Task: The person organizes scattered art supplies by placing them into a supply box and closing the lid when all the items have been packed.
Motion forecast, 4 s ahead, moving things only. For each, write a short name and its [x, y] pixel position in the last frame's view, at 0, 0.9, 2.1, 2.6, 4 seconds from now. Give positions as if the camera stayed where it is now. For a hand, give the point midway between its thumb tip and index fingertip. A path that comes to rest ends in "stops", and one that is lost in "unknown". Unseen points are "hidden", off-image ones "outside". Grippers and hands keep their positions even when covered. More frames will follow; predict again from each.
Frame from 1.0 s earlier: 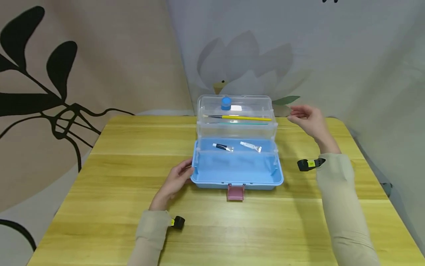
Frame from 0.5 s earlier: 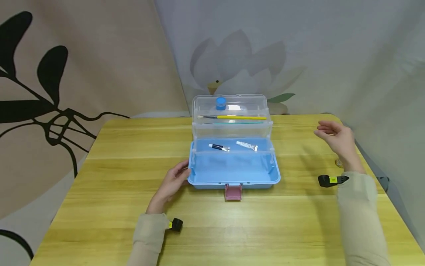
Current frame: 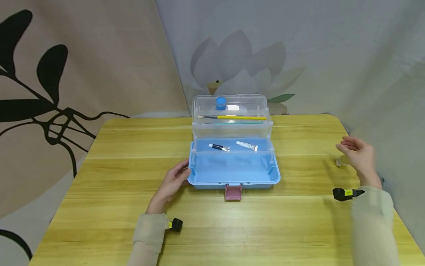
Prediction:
small paint jar with yellow cap: [341, 161] [342, 161] [325, 136] [296, 110] [247, 102]
right hand: [336, 142] [340, 158] [321, 134] [290, 110] [242, 103]

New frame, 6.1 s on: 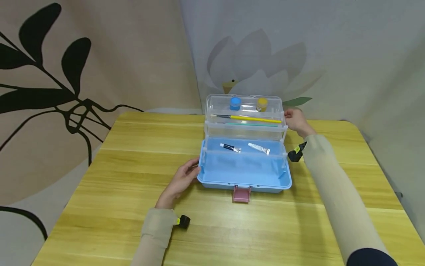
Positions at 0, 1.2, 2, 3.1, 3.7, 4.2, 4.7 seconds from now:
blue supply box with clear lid: [244, 148] [246, 146] [245, 157] [244, 162] stops
right hand: [277, 118] [286, 128] [291, 158] [286, 167] [284, 189] [245, 200] [242, 203]

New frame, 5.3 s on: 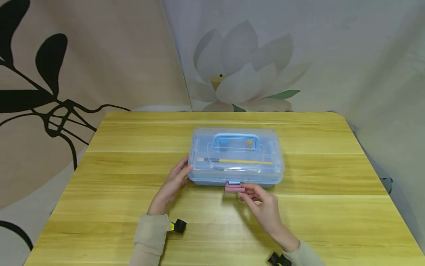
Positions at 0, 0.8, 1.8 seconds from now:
left hand: [188, 159] [188, 160] [198, 168]
right hand: [237, 191] [237, 183] [243, 182]

